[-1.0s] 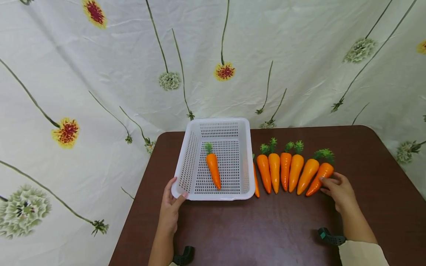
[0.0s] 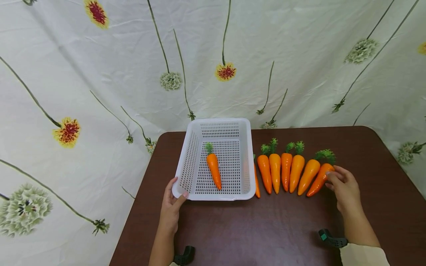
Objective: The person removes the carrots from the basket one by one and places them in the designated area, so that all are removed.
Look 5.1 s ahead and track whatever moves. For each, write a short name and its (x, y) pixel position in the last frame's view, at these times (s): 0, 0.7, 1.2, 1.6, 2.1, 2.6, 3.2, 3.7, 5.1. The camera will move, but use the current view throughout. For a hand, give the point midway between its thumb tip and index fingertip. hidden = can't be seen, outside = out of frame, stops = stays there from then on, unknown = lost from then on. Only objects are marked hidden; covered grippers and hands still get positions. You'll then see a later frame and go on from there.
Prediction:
right hand: (321, 168) (306, 160) (291, 159) (277, 159) (259, 162) (243, 164) (223, 166) (213, 160) (205, 158)

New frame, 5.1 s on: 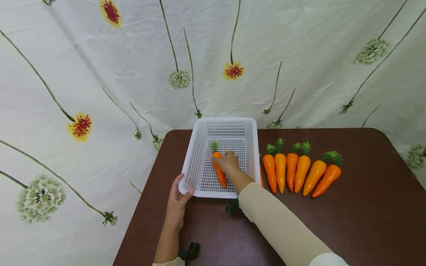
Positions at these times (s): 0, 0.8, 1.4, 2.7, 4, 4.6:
orange toy carrot: (219, 167) (218, 165) (218, 165) (219, 153) (240, 151) (269, 151)
right hand: (211, 156) (210, 162) (211, 163) (211, 150) (233, 146) (262, 145)

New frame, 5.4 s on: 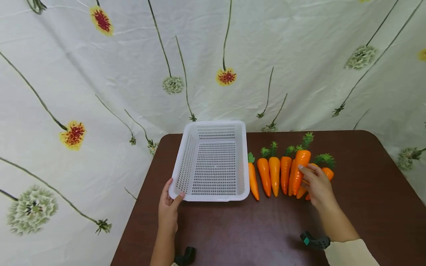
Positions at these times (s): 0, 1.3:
orange toy carrot: (300, 169) (332, 186)
right hand: (293, 163) (328, 185)

